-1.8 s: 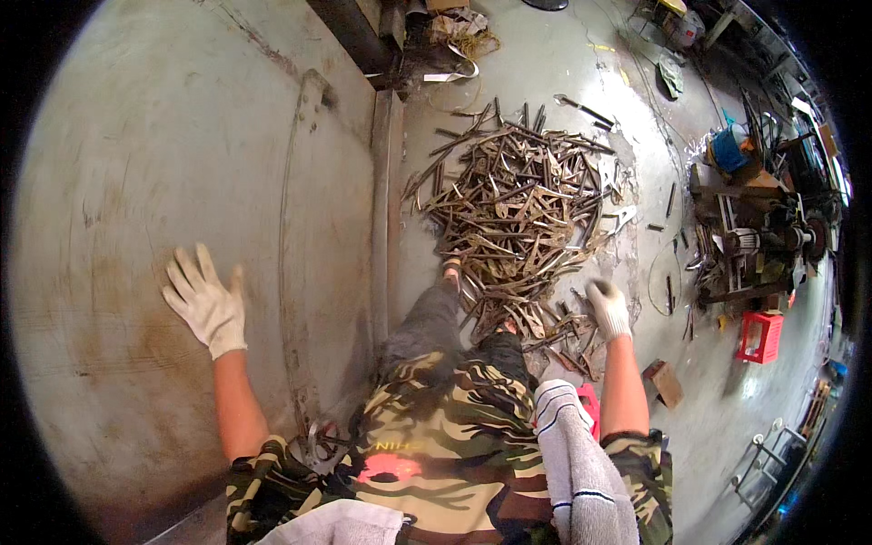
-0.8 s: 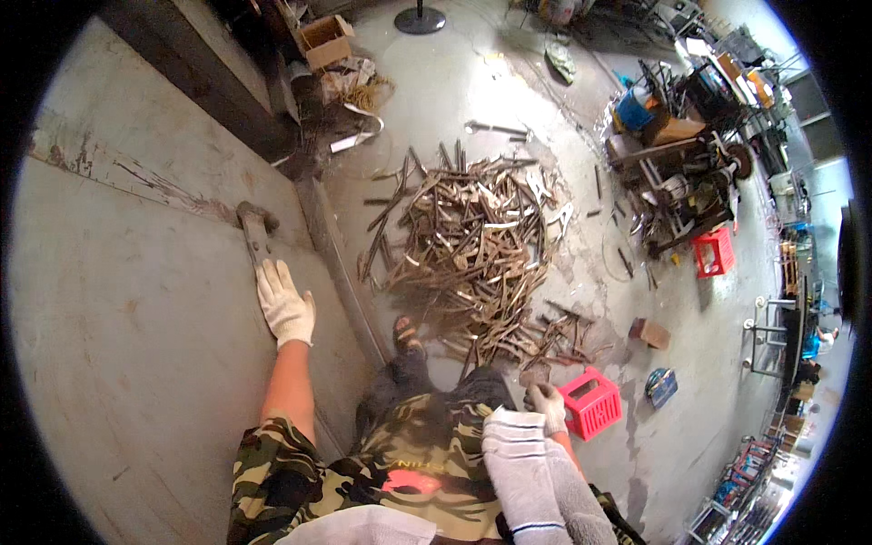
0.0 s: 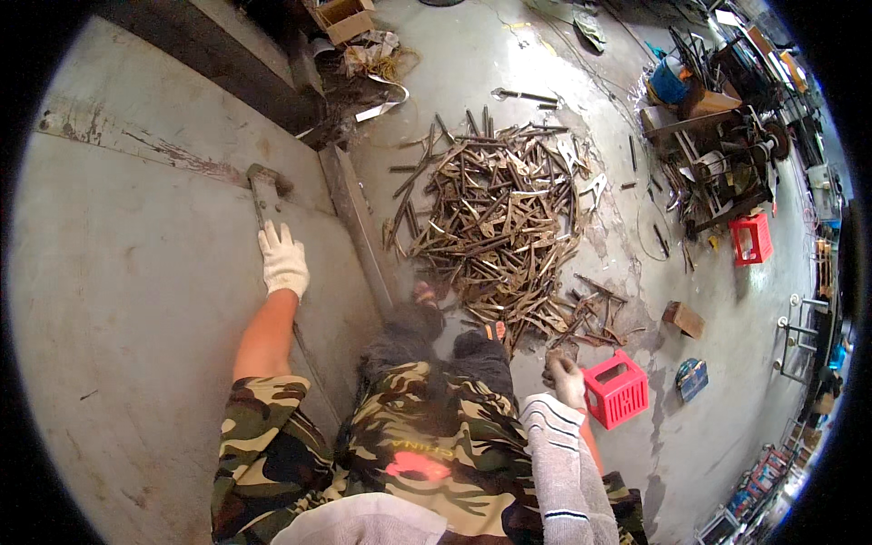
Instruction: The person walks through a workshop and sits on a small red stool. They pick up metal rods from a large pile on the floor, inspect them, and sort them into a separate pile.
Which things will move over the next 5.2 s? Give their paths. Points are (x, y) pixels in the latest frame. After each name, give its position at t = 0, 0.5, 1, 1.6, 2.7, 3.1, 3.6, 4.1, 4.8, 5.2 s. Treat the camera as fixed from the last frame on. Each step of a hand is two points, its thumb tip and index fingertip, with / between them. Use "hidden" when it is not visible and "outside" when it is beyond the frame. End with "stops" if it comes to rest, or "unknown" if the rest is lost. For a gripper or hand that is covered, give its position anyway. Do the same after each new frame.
left hand: (301, 257)/(291, 241) (308, 258)/(295, 243) (316, 253)/(303, 243) (311, 254)/(294, 250) (313, 268)/(298, 255) (337, 276)/(322, 265) (498, 395)/(489, 381) (591, 418)/(577, 412) (672, 448)/(670, 440) (678, 487)/(678, 480)
right hand: (553, 360)/(549, 361) (549, 428)/(550, 428) (570, 432)/(565, 432) (521, 452)/(518, 454) (488, 439)/(484, 441) (497, 465)/(488, 464) (522, 501)/(517, 498) (554, 513)/(547, 511) (558, 533)/(554, 529) outside

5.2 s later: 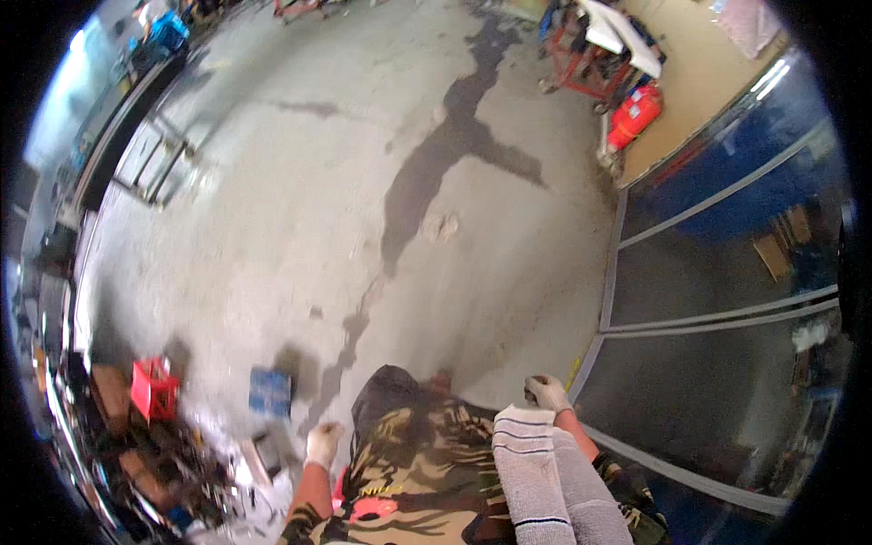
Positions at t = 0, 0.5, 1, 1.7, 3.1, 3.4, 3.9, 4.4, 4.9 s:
left hand: (341, 430)/(338, 426) (324, 283)/(322, 285) (372, 160)/(367, 160) (449, 51)/(445, 56) (479, 16)/(476, 22) (475, 4)/(472, 8) outside outside outside
right hand: (526, 385)/(526, 387) (516, 293)/(515, 302) (528, 160)/(528, 166) (569, 77)/(569, 81) (582, 29)/(589, 31) outside outside outside outside

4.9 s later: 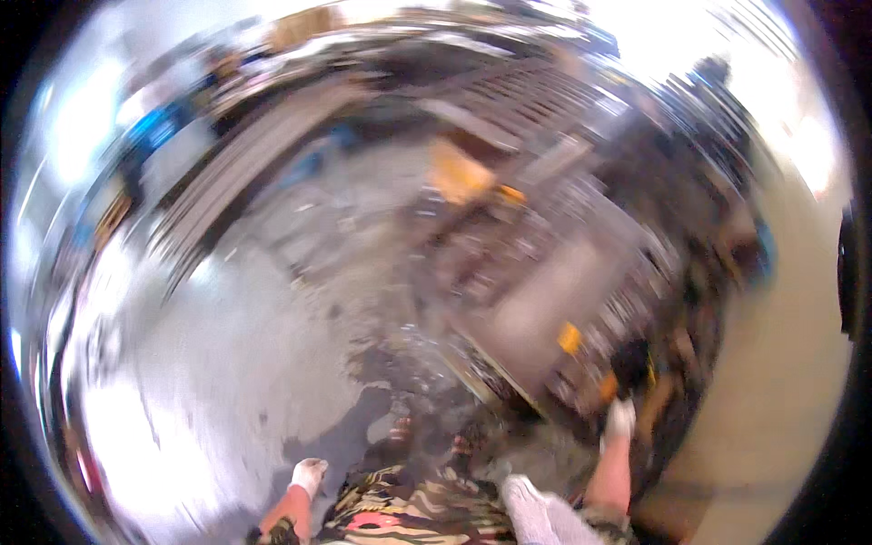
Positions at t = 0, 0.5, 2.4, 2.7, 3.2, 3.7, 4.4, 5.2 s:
black utility knife: hidden hidden (90, 470) (85, 479) hidden (95, 498) hidden hidden
left hand: (323, 464)/(321, 462) (345, 488)/(345, 487) (155, 525)/(161, 528) (180, 520)/(185, 522) (159, 531)/(164, 532) (126, 539)/(131, 541) unknown
right hand: (618, 399)/(617, 394) (467, 350)/(464, 353) (85, 469)/(94, 475) (82, 482)/(89, 485) unknown

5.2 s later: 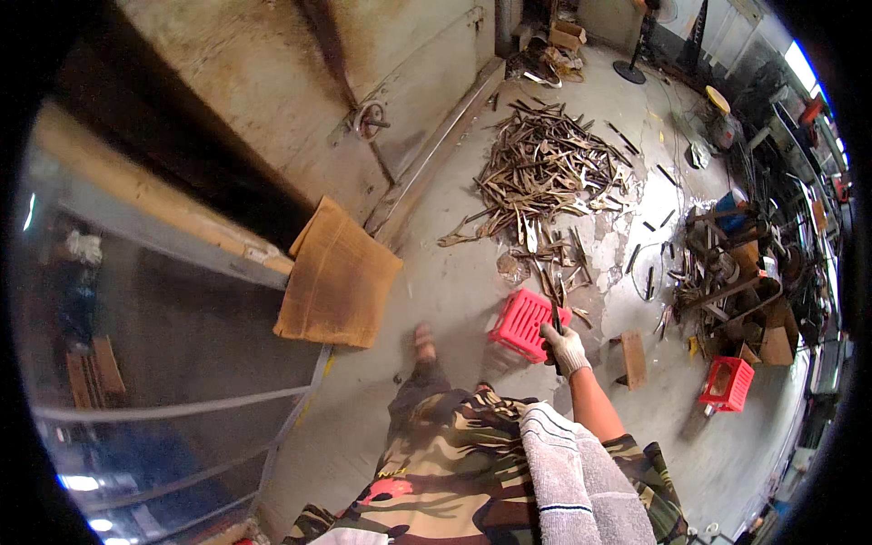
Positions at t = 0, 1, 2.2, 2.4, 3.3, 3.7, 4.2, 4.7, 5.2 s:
small red plastic stool: (529, 327) (529, 327) (529, 327) (529, 327) (459, 284) (443, 262) (453, 241) (468, 219) (468, 219)
black utility knife: (556, 324) (558, 263) (494, 280) (533, 279) hidden hidden (453, 305) (515, 286) (596, 258)
left hand: (381, 460)/(380, 463) (367, 247)/(368, 252) (456, 134)/(453, 137) (472, 135)/(469, 139) (490, 183)/(487, 184) (495, 171)/(498, 170) (504, 159)/(506, 158) (498, 160)/(497, 160) (499, 169)/(498, 168)
right hand: (546, 326)/(544, 339) (558, 254)/(544, 269) (477, 271)/(470, 279) (525, 267)/(524, 280) (541, 349)/(546, 364) (538, 347)/(541, 359) (535, 336)/(537, 345) (531, 311)/(532, 317) (588, 246)/(593, 253)

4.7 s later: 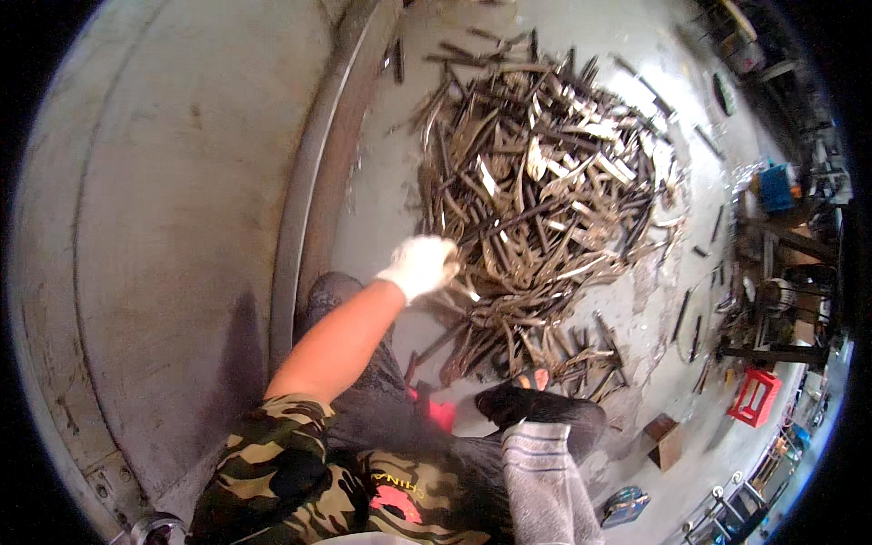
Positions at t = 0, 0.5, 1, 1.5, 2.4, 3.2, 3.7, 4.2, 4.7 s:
black utility knife: (528, 489) (655, 498) (580, 506) (592, 540) (672, 344) (673, 359) (677, 356) (660, 315) (668, 289)
rusty locking pliers: (423, 386) (423, 386) (423, 386) (423, 386) (423, 386) (423, 386) (430, 333) (439, 274) (447, 213)
left hand: (459, 271)/(453, 258) (466, 299)/(462, 284) (473, 324)/(466, 311) (451, 310)/(455, 302) (428, 380)/(413, 367) (432, 351)/(429, 345) (526, 291)/(522, 274) (435, 445)/(419, 435) (464, 235)/(446, 235)
right hand: (551, 472)/(553, 473) (649, 481)/(654, 474) (576, 495)/(580, 484) (589, 528)/(593, 514) (661, 336)/(646, 325) (670, 343)/(658, 332) (670, 334)/(659, 324) (649, 303)/(638, 297) (656, 268)/(650, 268)

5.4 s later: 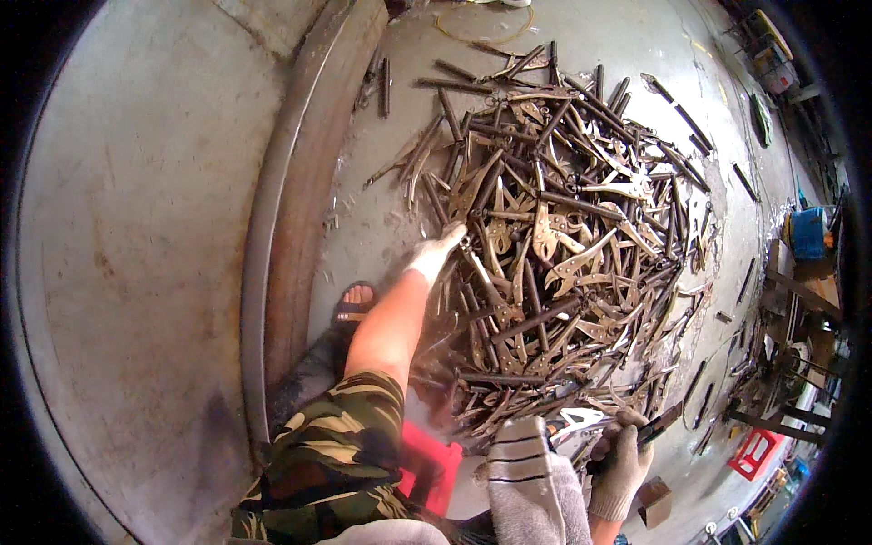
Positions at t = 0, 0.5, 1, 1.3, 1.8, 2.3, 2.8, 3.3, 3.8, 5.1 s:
black utility knife: (646, 433) (649, 438) (649, 417) (642, 412) (640, 402) (660, 419) (693, 441) (699, 468) (534, 538) (451, 480)
rusty locking pliers: (411, 154) (411, 154) (411, 154) (411, 154) (432, 174) (536, 238) hidden hidden hidden hidden
rusty locking pliers with rod: hidden hidden hidden hidden hidden hidden (599, 285) (529, 438) (509, 502) (416, 506)
left hand: (466, 229)/(450, 237) (495, 253)/(469, 232) (640, 329)/(618, 291) (471, 168)/(441, 152) (448, 213)/(434, 206) (501, 278)/(489, 258) (615, 343)/(586, 310) (512, 472)/(495, 455) (478, 522)/(490, 503) (445, 510)/(447, 472)
right hand: (628, 425)/(627, 414) (628, 429)/(627, 419) (628, 410)/(628, 398) (621, 401)/(617, 393) (618, 398)/(616, 391) (636, 410)/(639, 394) (689, 429)/(687, 418) (694, 465)/(686, 450) (489, 536)/(496, 520) (440, 492)/(458, 490)

